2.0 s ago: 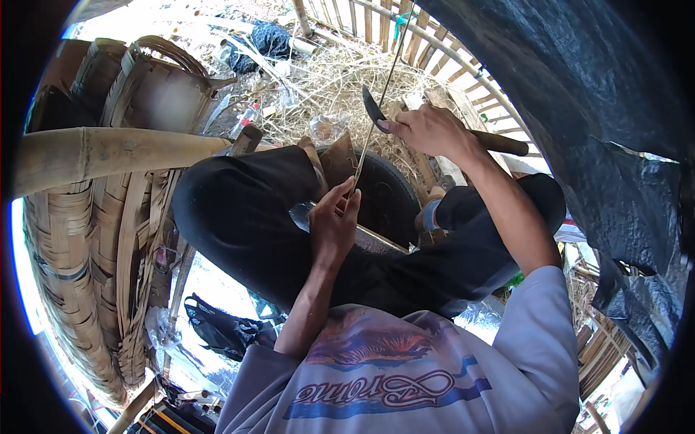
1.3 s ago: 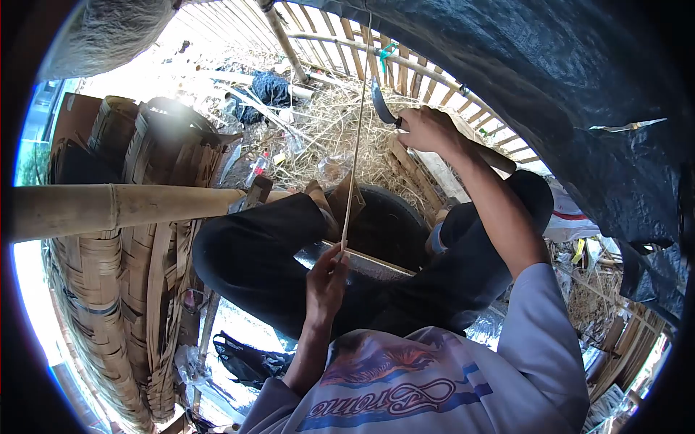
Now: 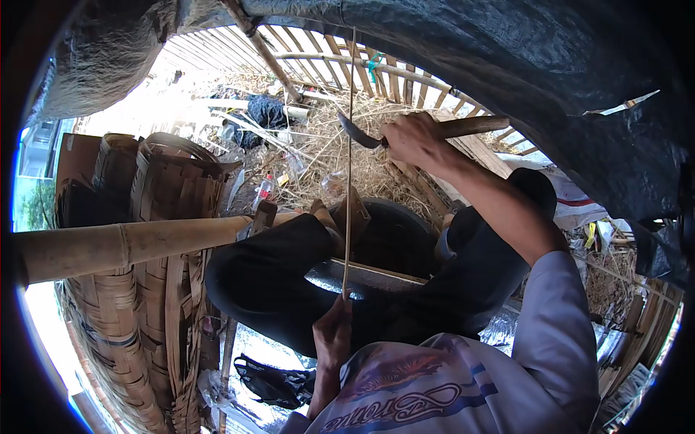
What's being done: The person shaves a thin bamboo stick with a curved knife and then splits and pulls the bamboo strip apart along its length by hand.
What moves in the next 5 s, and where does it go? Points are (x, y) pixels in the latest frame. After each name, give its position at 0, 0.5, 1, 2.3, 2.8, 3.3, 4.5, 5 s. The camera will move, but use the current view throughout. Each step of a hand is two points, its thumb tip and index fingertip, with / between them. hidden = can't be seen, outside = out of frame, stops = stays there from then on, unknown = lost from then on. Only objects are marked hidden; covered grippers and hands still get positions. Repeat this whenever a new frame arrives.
thin bamboo stick: (350, 174) (356, 188) (366, 187) (359, 183) (365, 178) (372, 176) (365, 170) (376, 170)
curved knife with wooden handle: (424, 132) (418, 160) (428, 151) (425, 155) (424, 164) (430, 143) (418, 184) (426, 185)
left hand: (348, 307)/(346, 291) (353, 304)/(348, 290) (358, 298)/(349, 283) (360, 289)/(352, 275) (361, 292)/(355, 276) (362, 290)/(356, 275) (363, 281)/(356, 268) (370, 272)/(363, 260)
right hand: (400, 136)/(402, 137) (394, 164)/(396, 167) (397, 157)/(402, 162) (397, 161)/(402, 164) (400, 172)/(406, 176) (400, 151)/(404, 155) (403, 196)/(406, 197) (405, 197)/(409, 198)

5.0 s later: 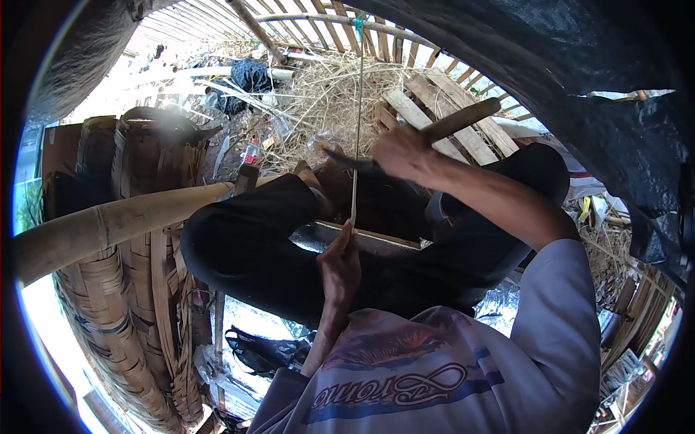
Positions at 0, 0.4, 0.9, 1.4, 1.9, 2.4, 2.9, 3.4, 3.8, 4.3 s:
thin bamboo stick: (358, 125) (340, 129) (362, 127) (360, 125) (356, 126) (362, 125) (360, 126) (353, 128) stops
curved knife with wooden handle: (415, 141) (417, 164) (431, 123) (416, 147) (415, 160) (422, 141) (424, 132) (414, 158) (410, 168) (420, 117)
right hand: (391, 153)/(395, 155) (390, 164)/(399, 168) (408, 136)/(410, 140) (396, 158)/(400, 160) (395, 171)/(400, 173) (397, 155)/(401, 157) (394, 143)/(400, 144) (394, 174)/(400, 174) (389, 182)/(394, 182) (397, 115)/(397, 95)

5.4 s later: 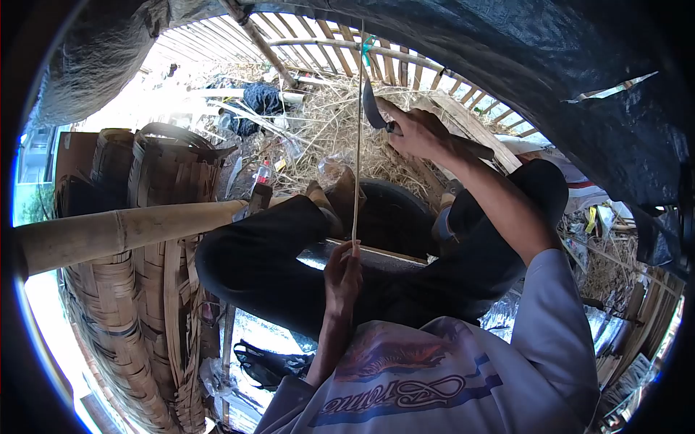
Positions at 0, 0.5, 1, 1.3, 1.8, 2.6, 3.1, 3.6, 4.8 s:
thin bamboo stick: (358, 146) (359, 152) (329, 234) (315, 256) (206, 209) (215, 228) (199, 233) (195, 238) (202, 233)
curved knife with wooden handle: (421, 136) (415, 138) (380, 160) (369, 129) (355, 159) (437, 188) (441, 192) (423, 164) (339, 156)
left hand: (358, 251)/(358, 243) (358, 259)/(354, 247) (316, 280)/(333, 263) (305, 300)/(313, 267) (158, 242)/(175, 218) (212, 237)/(247, 233) (198, 237)/(237, 231) (197, 242)/(234, 231) (202, 232)/(232, 221)
right hand: (396, 133)/(380, 102) (393, 136)/(391, 105) (349, 166)/(351, 162) (343, 132)/(345, 127) (325, 171)/(344, 170) (417, 175)/(429, 145) (446, 191)/(422, 180) (397, 161)/(400, 163) (313, 154)/(321, 156)

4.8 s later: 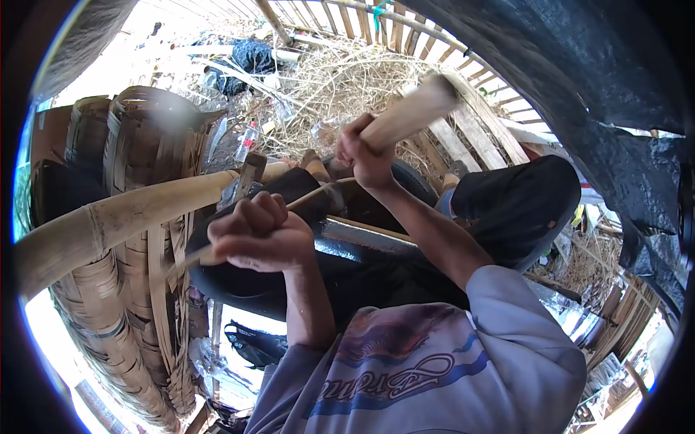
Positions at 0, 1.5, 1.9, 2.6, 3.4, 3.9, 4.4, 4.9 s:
thin bamboo stick: (206, 252) (194, 246) (197, 243) (195, 247) (215, 226) (227, 224) (220, 223) (231, 218)
curved knife with wooden handle: (371, 139) (377, 150) (388, 159) (374, 152) (434, 100) (373, 151) (377, 160) (365, 153)
left hand: (208, 255)/(243, 229) (212, 253)/(253, 229) (205, 243)/(256, 226) (210, 250)/(258, 229) (258, 228)/(290, 212) (270, 224)/(300, 208) (253, 217)/(288, 204) (266, 214)/(299, 199)
right hand: (339, 134)/(348, 137) (329, 148)/(342, 151) (334, 159)/(347, 157) (331, 154)/(344, 155) (406, 85)/(412, 86) (343, 158)/(350, 152) (336, 159)/(347, 159) (338, 165)/(338, 152)

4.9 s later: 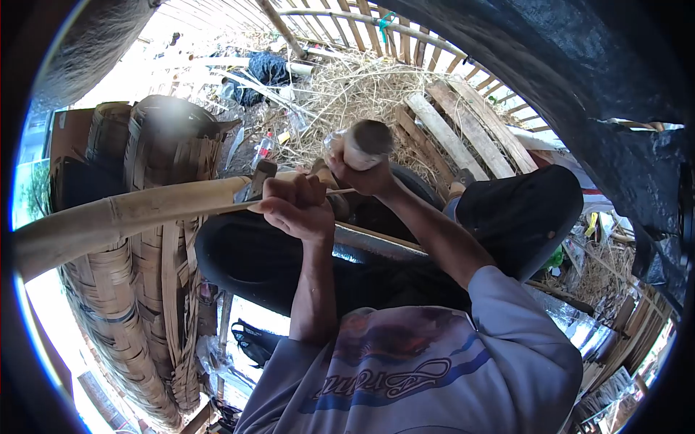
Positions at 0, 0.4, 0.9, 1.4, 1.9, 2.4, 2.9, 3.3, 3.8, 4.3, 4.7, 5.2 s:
thin bamboo stick: (228, 208) (233, 206) (241, 196) (237, 200) (233, 196) (232, 201) (230, 184) (236, 197) (228, 197) (241, 191) (238, 192) (237, 186)
curved knife with wooden handle: (354, 157) (357, 159) (355, 161) (364, 153) (365, 161) (371, 165) (395, 142) (391, 138) (375, 146) (381, 161) (374, 153) (376, 160)
left hand: (255, 205)/(289, 197) (263, 207)/(295, 200) (263, 201)/(298, 194) (259, 202)/(296, 195) (253, 199)/(288, 192) (255, 206)/(290, 198) (247, 192)/(281, 193) (255, 203)/(290, 197) (253, 196)/(286, 192) (269, 200)/(302, 195) (261, 195)/(297, 194) (262, 193)/(299, 190)
right hand: (329, 169)/(330, 157) (332, 164)/(339, 158) (336, 171)/(336, 160) (339, 155)/(340, 149) (346, 162)/(350, 160) (354, 168)/(357, 163) (374, 140)/(377, 142) (348, 141)/(357, 142) (340, 140)/(352, 137) (344, 157)/(355, 159) (336, 155)/(347, 152) (341, 160)/(351, 161)

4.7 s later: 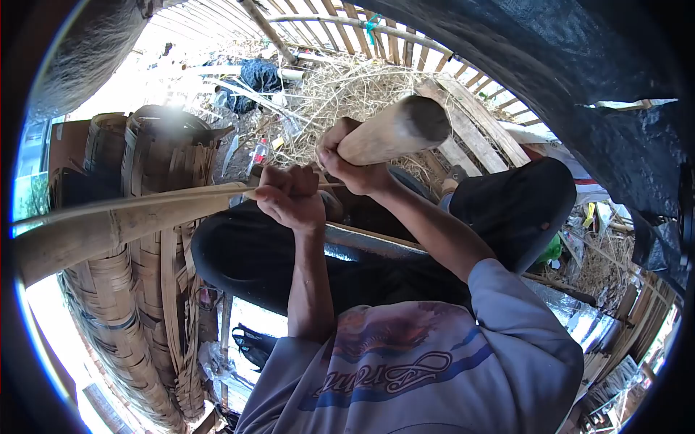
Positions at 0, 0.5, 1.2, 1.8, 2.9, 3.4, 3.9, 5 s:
thin bamboo stick: (228, 191) (227, 185) (222, 184) (218, 179) (215, 172) (209, 173) (209, 174) (220, 164)
curved knife with wooden handle: (356, 149) (359, 156) (356, 158) (362, 181) (367, 167) (357, 166) (354, 167) (389, 127)
left hand: (249, 192)/(285, 192) (249, 190)/(286, 188) (251, 189)/(288, 189) (251, 192)/(290, 188) (245, 185)/(286, 185) (239, 183)/(276, 185) (235, 176)/(274, 180) (232, 172)/(271, 176)
right hand: (320, 152)/(330, 150) (326, 157)/(335, 159) (327, 156)/(338, 160) (322, 181)/(336, 182) (331, 163)/(338, 167) (334, 169)/(341, 168) (333, 166)/(336, 166) (366, 122)/(371, 119)

